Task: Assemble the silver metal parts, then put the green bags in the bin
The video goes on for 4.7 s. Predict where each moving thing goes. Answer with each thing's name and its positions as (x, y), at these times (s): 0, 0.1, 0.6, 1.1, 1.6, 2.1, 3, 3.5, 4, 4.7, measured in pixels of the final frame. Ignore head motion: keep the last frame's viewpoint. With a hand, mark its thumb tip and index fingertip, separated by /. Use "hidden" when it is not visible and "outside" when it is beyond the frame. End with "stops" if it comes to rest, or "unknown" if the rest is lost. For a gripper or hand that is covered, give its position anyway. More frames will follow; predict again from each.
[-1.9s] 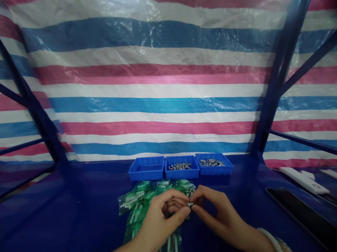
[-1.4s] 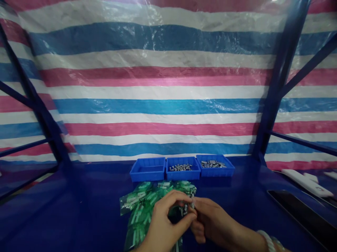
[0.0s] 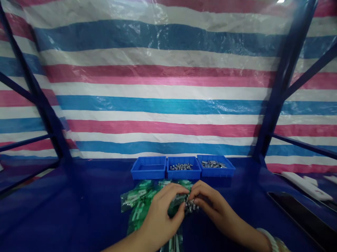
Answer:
small silver metal part: (190, 201) (193, 201) (194, 206) (196, 211) (180, 160) hidden hidden hidden hidden hidden
small silver metal part: hidden hidden hidden hidden hidden hidden (193, 205) (196, 200) (196, 192) hidden
left hand: (181, 201)/(190, 196) (185, 205)/(193, 199) (192, 211)/(195, 209) (197, 216)/(194, 216) (183, 160)/(180, 162) (182, 187)/(187, 188) (191, 203)/(191, 209) (191, 207)/(195, 197) (192, 190)/(196, 193) (187, 194)/(195, 194)
right hand: (193, 199)/(190, 204) (194, 196)/(192, 204) (193, 195)/(194, 213) (196, 195)/(204, 223) (198, 189)/(200, 197) (201, 210)/(199, 209) (195, 209)/(192, 206) (197, 197)/(196, 214) (198, 192)/(192, 210) (199, 202)/(193, 199)

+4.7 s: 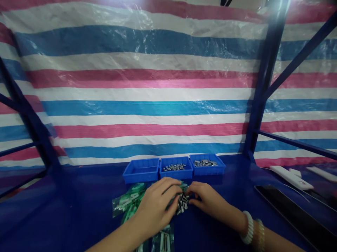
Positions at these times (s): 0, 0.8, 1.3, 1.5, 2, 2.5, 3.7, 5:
small silver metal part: hidden (187, 210) (184, 207) (187, 200) (185, 193) hidden hidden hidden
left hand: (177, 195)/(185, 194) (184, 213)/(187, 214) (184, 205)/(184, 208) (185, 208)/(186, 201) (180, 192)/(183, 194) (176, 177)/(181, 174) (184, 203)/(181, 202) (185, 195)/(191, 194)
right hand: (191, 202)/(186, 199) (185, 225)/(188, 209) (186, 209)/(187, 211) (187, 197)/(189, 214) (185, 193)/(181, 218) (187, 203)/(184, 202) (188, 191)/(188, 208) (180, 199)/(181, 212)

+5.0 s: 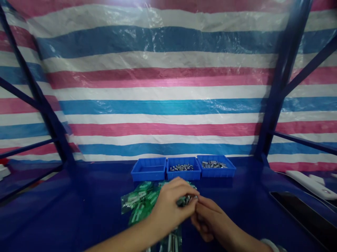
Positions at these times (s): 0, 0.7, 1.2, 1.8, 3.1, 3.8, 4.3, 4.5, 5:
small silver metal part: hidden hidden (188, 223) (188, 223) (188, 223) (188, 223) (188, 223) (188, 223) (191, 215)
left hand: (193, 196)/(201, 196) (181, 189)/(185, 187) (182, 196)/(186, 194) (188, 206)/(192, 203) (191, 202)/(196, 200) (178, 179)/(185, 172) (184, 209)/(192, 208) (180, 197)/(188, 200) (181, 201)/(189, 205)
right hand: (188, 200)/(189, 214) (194, 213)/(186, 214) (193, 200)/(191, 200) (193, 197)/(192, 205) (191, 195)/(194, 218) (190, 228)/(184, 224) (192, 210)/(192, 211) (191, 236)/(186, 223) (199, 235)/(185, 241)

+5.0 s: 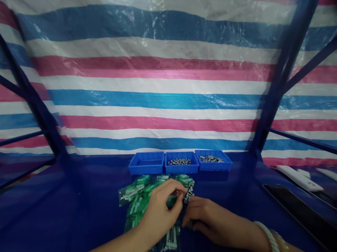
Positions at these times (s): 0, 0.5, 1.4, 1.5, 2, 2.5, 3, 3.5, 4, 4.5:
small silver metal part: (190, 207) (193, 200) (192, 199) (193, 199) (192, 181) hidden hidden hidden hidden hidden
small silver metal part: hidden hidden hidden hidden hidden hidden (192, 191) (190, 195) (191, 199) (192, 190)
left hand: (180, 194)/(188, 198) (194, 202)/(189, 197) (192, 205)/(195, 199) (192, 205)/(195, 199) (187, 178)/(191, 178) (178, 173)/(183, 169) (184, 194)/(190, 191) (193, 200)/(187, 194) (192, 199)/(183, 194) (190, 194)/(188, 192)
right hand: (197, 225)/(183, 232) (193, 204)/(189, 196) (193, 193)/(186, 208) (193, 194)/(185, 207) (193, 184)/(189, 204) (198, 199)/(194, 196) (192, 197)/(193, 194) (190, 205)/(187, 193) (194, 202)/(190, 201) (194, 189)/(192, 200)

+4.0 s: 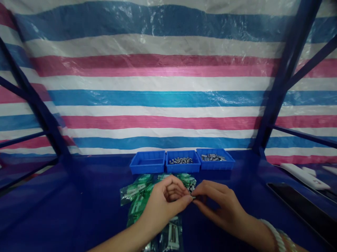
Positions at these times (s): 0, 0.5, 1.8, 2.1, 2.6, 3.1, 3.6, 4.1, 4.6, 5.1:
small silver metal part: (193, 198) (194, 189) hidden hidden hidden hidden hidden hidden hidden hidden
small silver metal part: hidden hidden (188, 201) (188, 197) (188, 202) (188, 200) (192, 198) (191, 201) (179, 156) hidden
left hand: (193, 198)/(185, 193) (191, 194)/(190, 191) (177, 184)/(185, 180) (177, 188)/(183, 187) (187, 202)/(190, 201) (187, 200)/(188, 198) (190, 208)/(194, 195) (191, 206)/(191, 200) (179, 157)/(182, 155) (181, 184)/(187, 183)
right hand: (195, 202)/(192, 200) (195, 188)/(194, 200) (191, 201)/(181, 204) (192, 195)/(186, 203) (187, 208)/(190, 203) (189, 204)/(190, 206) (192, 194)/(192, 211) (189, 196)/(191, 220) (202, 169)/(201, 186) (191, 215)/(183, 214)

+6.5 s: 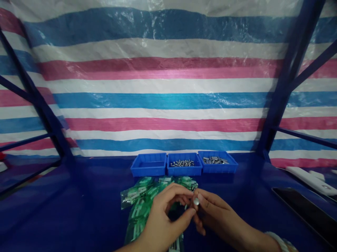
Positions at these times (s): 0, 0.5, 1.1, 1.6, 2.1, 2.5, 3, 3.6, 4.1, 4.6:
small silver metal part: (196, 202) (193, 185) hidden hidden hidden hidden hidden hidden hidden hidden
small silver metal part: hidden hidden (194, 200) (191, 204) (193, 208) (192, 201) (196, 195) hidden hidden hidden
small silver metal part: hidden hidden hidden hidden hidden hidden hidden hidden (191, 197) (193, 207)
left hand: (192, 209)/(196, 199) (189, 186)/(194, 185) (178, 184)/(184, 184) (187, 207)/(193, 200) (190, 206)/(191, 212) (189, 203)/(188, 211) (195, 197)/(197, 196) (178, 174)/(184, 163) (181, 199)/(189, 193) (191, 211)/(193, 210)
right hand: (196, 194)/(193, 209) (197, 187)/(194, 213) (197, 200)/(191, 203) (193, 206)/(193, 206) (196, 203)/(197, 220) (193, 201)/(191, 214) (196, 187)/(195, 207) (200, 203)/(194, 202) (195, 201)/(194, 202) (192, 213)/(192, 208)

